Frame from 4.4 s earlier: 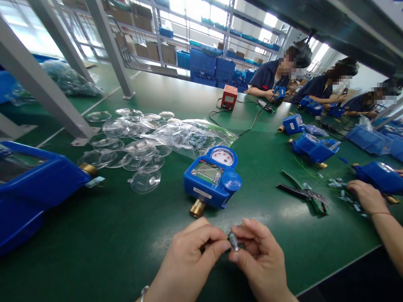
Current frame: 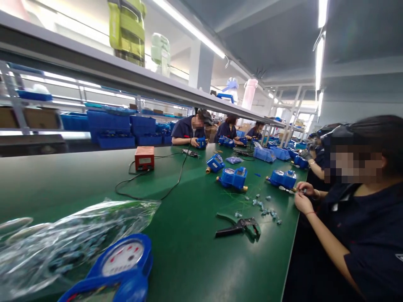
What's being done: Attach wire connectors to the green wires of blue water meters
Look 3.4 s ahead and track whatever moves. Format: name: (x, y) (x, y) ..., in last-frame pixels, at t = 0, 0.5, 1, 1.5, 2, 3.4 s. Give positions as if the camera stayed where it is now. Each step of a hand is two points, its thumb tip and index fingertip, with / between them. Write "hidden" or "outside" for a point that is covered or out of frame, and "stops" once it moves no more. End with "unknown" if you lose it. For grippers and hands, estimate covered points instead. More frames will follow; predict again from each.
right hand: (285, 182)/(275, 185) (282, 182)/(273, 194) outside outside outside outside

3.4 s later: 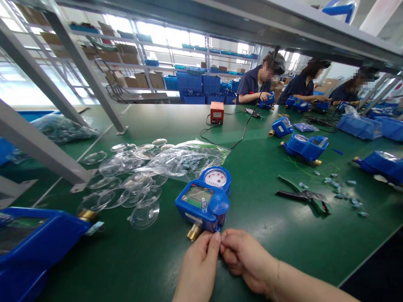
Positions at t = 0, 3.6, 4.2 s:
small light-blue wire connector: (220, 237) (206, 182) (206, 182)
small light-blue wire connector: (204, 204) outside (271, 267)
left hand: (219, 234)/(221, 253) (217, 280)/(235, 274) (230, 273)/(232, 237)
right hand: (221, 241)/(225, 249) (267, 300)/(254, 297) (257, 276)/(248, 270)

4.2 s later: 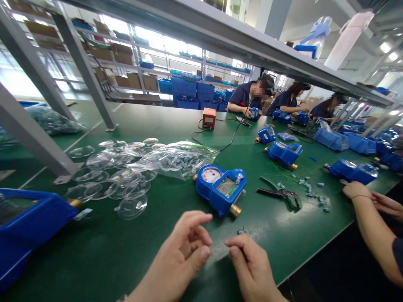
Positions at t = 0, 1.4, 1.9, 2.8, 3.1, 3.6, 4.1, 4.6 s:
small light-blue wire connector: (241, 232) (241, 232) (241, 232) (241, 232) (241, 232) (241, 232) (267, 231) (246, 221)
left hand: (208, 242)/(212, 217) (220, 205)/(222, 185) (220, 204)/(223, 185) (239, 216)/(240, 223) (228, 226)/(231, 232) (229, 244)/(240, 255) (239, 231)/(248, 230) (242, 234)/(245, 238)
right hand: (232, 252)/(224, 248) (250, 206)/(250, 207) (252, 208)/(252, 209) (246, 211)/(245, 209) (260, 223)/(256, 213) (242, 258)/(239, 240) (268, 243)/(269, 230) (259, 233)/(257, 229)

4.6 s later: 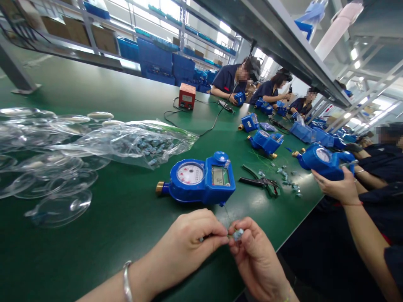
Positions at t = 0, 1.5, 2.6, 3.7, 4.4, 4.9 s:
small light-blue wire connector: (238, 235) (235, 236) (231, 237) (223, 235) (224, 231) (220, 230)
thin green wire: (227, 216) (226, 217) (223, 214) (222, 213) (220, 210) (218, 209)
left hand: (224, 238)/(227, 242) (225, 239)/(226, 246) (221, 237)/(226, 236) (224, 238)/(226, 233) (225, 228)/(228, 243) (221, 226)/(223, 240)
right hand: (245, 236)/(241, 230) (243, 231)/(237, 232) (232, 250)/(238, 233) (224, 254)/(233, 226) (225, 227)/(223, 251) (221, 228)/(219, 248)

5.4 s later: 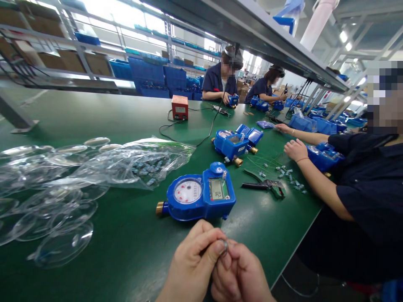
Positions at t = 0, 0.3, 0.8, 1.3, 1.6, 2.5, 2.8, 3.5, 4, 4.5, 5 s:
small light-blue wire connector: (225, 246) (226, 250) (225, 245) (224, 243) (223, 240) (223, 235) (222, 233) (222, 230) (219, 230) (220, 230) (215, 232)
left hand: (224, 241)/(229, 252) (224, 238)/(219, 254) (224, 243)/(224, 264) (224, 231)/(224, 255) (222, 226)/(222, 249) (222, 223)/(222, 242) (221, 221)/(223, 238) (221, 220)/(224, 236) (220, 218)/(215, 237) (219, 220)/(221, 233) (208, 226)/(210, 241)
right hand: (229, 241)/(227, 265) (231, 256)/(231, 271) (228, 248)/(232, 271) (227, 247)/(223, 262) (227, 246)/(223, 253) (224, 243)/(222, 245) (226, 232)/(223, 245) (227, 228)/(226, 240) (226, 237)/(221, 242) (222, 227)/(220, 243) (246, 182)/(225, 176)

